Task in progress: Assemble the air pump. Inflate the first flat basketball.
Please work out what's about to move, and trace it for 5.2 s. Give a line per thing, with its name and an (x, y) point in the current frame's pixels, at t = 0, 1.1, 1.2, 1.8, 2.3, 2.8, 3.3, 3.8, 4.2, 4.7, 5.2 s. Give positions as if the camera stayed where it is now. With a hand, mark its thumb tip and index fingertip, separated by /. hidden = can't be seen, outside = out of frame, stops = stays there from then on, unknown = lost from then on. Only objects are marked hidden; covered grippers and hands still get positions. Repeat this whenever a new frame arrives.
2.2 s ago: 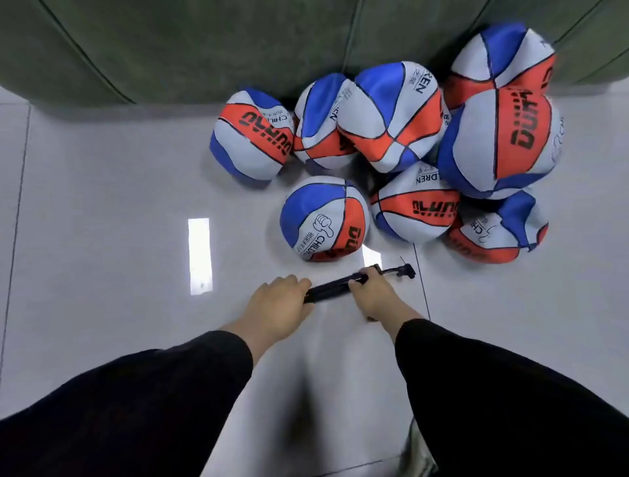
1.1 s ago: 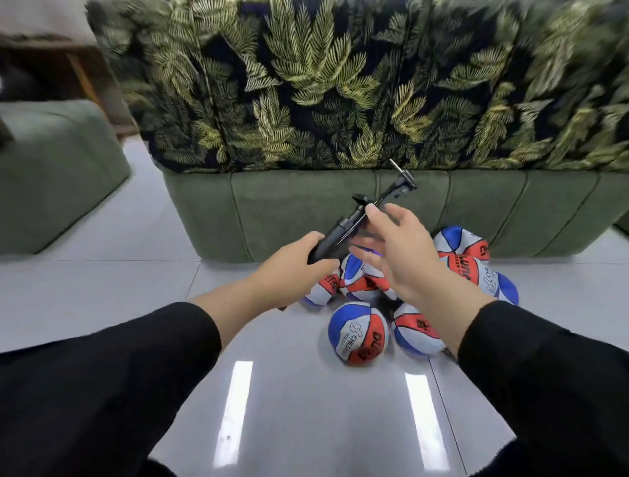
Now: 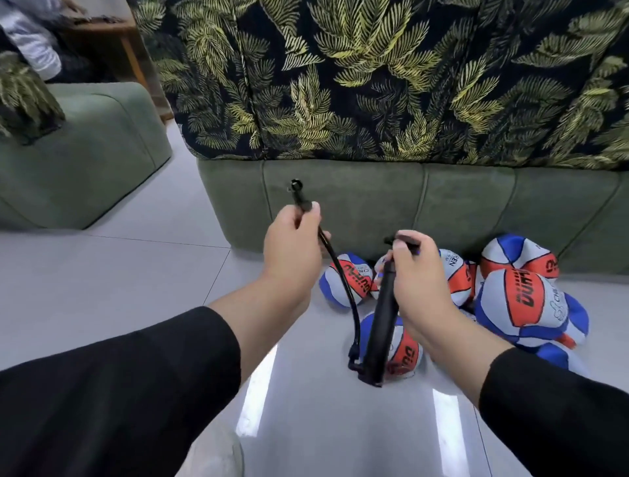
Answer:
black hand air pump: (382, 315) (359, 330) (370, 324) (430, 373) (433, 366) (425, 350) (408, 338) (363, 296) (379, 278) (396, 275) (383, 250)
red, white and blue basketball: (391, 346) (391, 346) (391, 346) (391, 346) (392, 340) (379, 339) (348, 264) (341, 203) (357, 200) (366, 208) (356, 182)
left hand: (316, 206)/(323, 221) (369, 275)/(375, 288) (353, 257)/(368, 263) (372, 336)/(370, 320) (388, 366)/(385, 318) (380, 339)/(368, 313) (335, 259)/(325, 260) (317, 183)/(317, 219) (334, 181)/(340, 208) (326, 166)/(344, 210) (347, 201)/(340, 177)
right hand: (396, 238)/(390, 227) (405, 231)/(394, 246) (420, 235)/(410, 247) (439, 307)/(430, 313) (442, 310)/(434, 316) (430, 295)/(423, 301) (399, 243)/(391, 257) (404, 185)/(383, 199) (415, 188)/(397, 199) (412, 194)/(402, 198) (401, 177)/(394, 178)

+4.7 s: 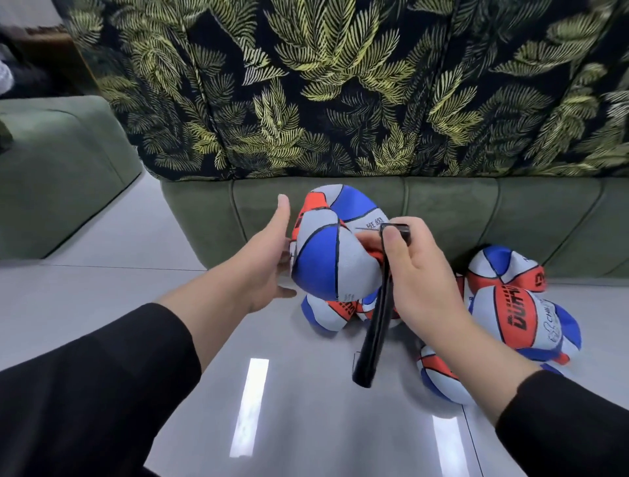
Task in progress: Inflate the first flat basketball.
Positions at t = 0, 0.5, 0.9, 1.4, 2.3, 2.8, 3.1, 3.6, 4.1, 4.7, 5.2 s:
black hand air pump: (376, 327) (358, 305) (353, 321) (383, 329) (396, 318) (393, 310) (372, 322) (400, 314) (393, 323) (392, 310) (404, 320)
red, white and blue basketball: (339, 243) (323, 216) (319, 222) (331, 250) (343, 231) (337, 252) (344, 233) (339, 260) (346, 246) (346, 246) (341, 239)
left hand: (291, 197)/(317, 242) (316, 239)/(310, 207) (301, 239)/(302, 214) (317, 228)/(315, 228) (330, 258)/(317, 219) (326, 236)/(318, 241) (326, 239)/(310, 222) (330, 232)/(325, 240) (338, 251)/(311, 212) (331, 263)/(309, 190) (327, 256)/(306, 179)
right hand: (389, 229)/(379, 235) (374, 218)/(366, 218) (378, 216)/(363, 211) (396, 216)/(379, 205) (426, 203)/(402, 197) (409, 206)/(392, 201) (435, 195)/(404, 192) (407, 206)/(384, 203) (419, 198)/(394, 200) (395, 190)/(387, 196) (390, 194)/(389, 202)

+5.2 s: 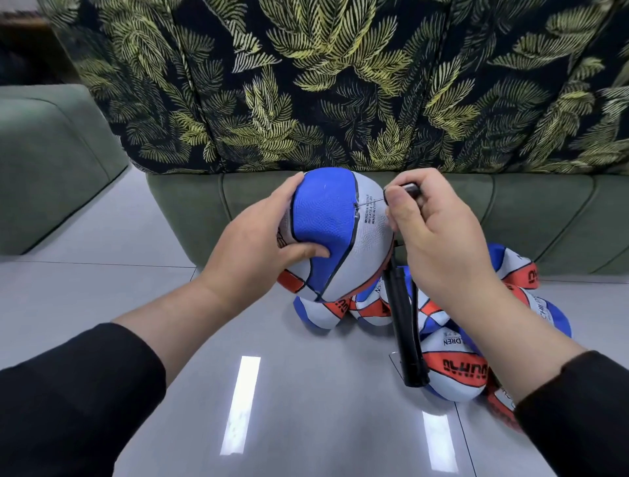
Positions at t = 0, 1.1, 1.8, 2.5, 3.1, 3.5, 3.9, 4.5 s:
black hand air pump: (403, 320) (391, 342) (370, 355) (387, 359) (380, 319) (343, 333) (336, 322) (324, 308)
red, white and blue basketball: (336, 234) (315, 245) (305, 232) (313, 230) (295, 229) (242, 242) (222, 289) (258, 358)
left hand: (321, 252)/(299, 171) (342, 248)/(315, 220) (319, 226)/(284, 227) (328, 225)/(307, 219) (294, 213)/(272, 220) (233, 213)/(217, 227) (220, 255)/(200, 274) (249, 336)/(246, 344)
right hand: (388, 186)/(387, 195) (354, 225)/(353, 236) (361, 220)/(364, 234) (362, 217)/(354, 225) (359, 254)/(361, 278) (316, 299)/(329, 321) (318, 270)/(324, 278) (342, 262)/(344, 272)

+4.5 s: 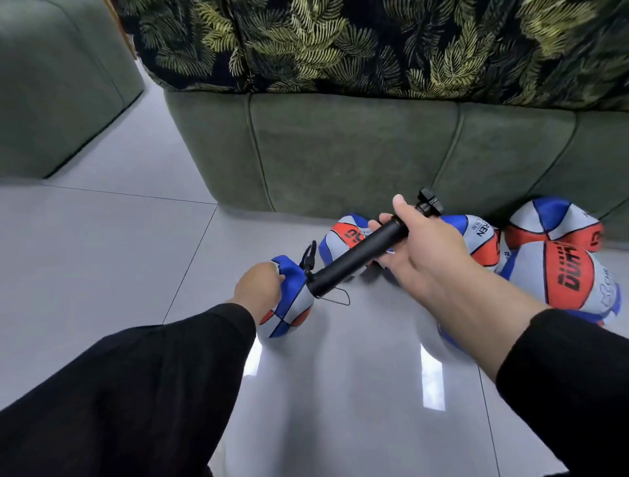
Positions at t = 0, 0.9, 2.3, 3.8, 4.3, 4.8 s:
black hand air pump: (366, 251) (362, 264) (324, 329) (305, 309) (319, 321) (326, 325)
red, white and blue basketball: (283, 297) (282, 312) stops
left hand: (274, 275)/(272, 283) (343, 267)/(370, 262) (325, 302)/(319, 299) (306, 279)/(305, 281) (323, 295)/(323, 294) (326, 297)/(327, 296)
right hand: (392, 201)/(392, 212) (400, 236)/(418, 239) (374, 359)/(346, 375) (379, 357)/(342, 380) (373, 353)/(342, 379) (370, 369)/(351, 390)

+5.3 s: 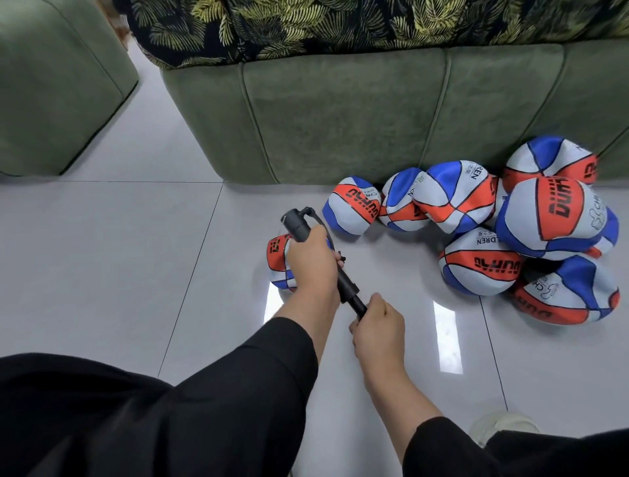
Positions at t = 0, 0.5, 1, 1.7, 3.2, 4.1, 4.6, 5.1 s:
black hand air pump: (323, 258) (305, 247) (333, 261) (335, 258) (313, 244) (317, 254) (307, 248) (330, 256)
left hand: (323, 236)/(324, 238) (307, 225)/(307, 229) (331, 241)/(331, 239) (333, 241)/(331, 237) (316, 223)/(315, 224) (319, 235)/(319, 235) (309, 228)/(309, 228) (330, 235)/(328, 233)
right hand: (372, 303)/(361, 321) (374, 292)/(364, 320) (380, 280)/(360, 310) (385, 275)/(360, 307) (383, 276)/(367, 317) (382, 280)/(359, 320) (382, 295)/(363, 335) (386, 288)/(365, 324)

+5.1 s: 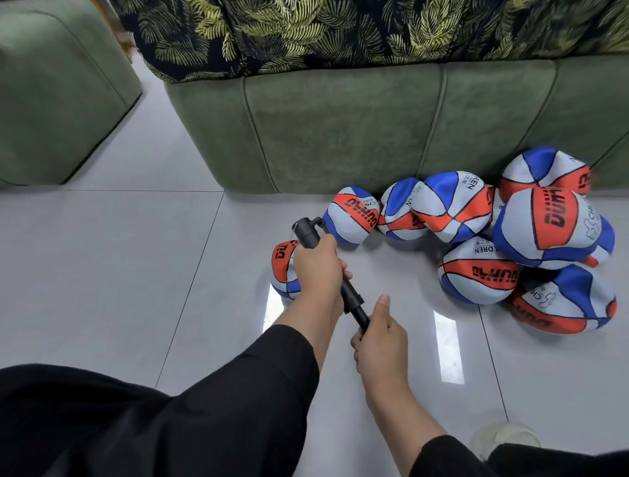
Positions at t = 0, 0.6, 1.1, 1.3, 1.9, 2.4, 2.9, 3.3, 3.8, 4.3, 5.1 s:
black hand air pump: (329, 266) (334, 268) (330, 267) (334, 270) (332, 272) (321, 265) (306, 262) (330, 271) (336, 269) (316, 257) (337, 274)
left hand: (329, 245)/(327, 243) (335, 249)/(334, 247) (331, 248)/(331, 246) (335, 249)/(334, 249) (332, 249)/(332, 250) (322, 246)/(322, 244) (308, 242)/(308, 241) (330, 249)/(329, 247) (335, 248)/(334, 246) (316, 238)/(317, 236) (336, 254)/(335, 251)
right hand: (384, 297)/(363, 334) (383, 291)/(355, 321) (385, 299)/(358, 335) (382, 291)/(353, 323) (381, 291)/(355, 326) (379, 296)/(358, 336) (376, 303)/(359, 344) (379, 290)/(353, 323) (383, 291)/(357, 326) (381, 295)/(361, 332) (383, 301)/(356, 335)

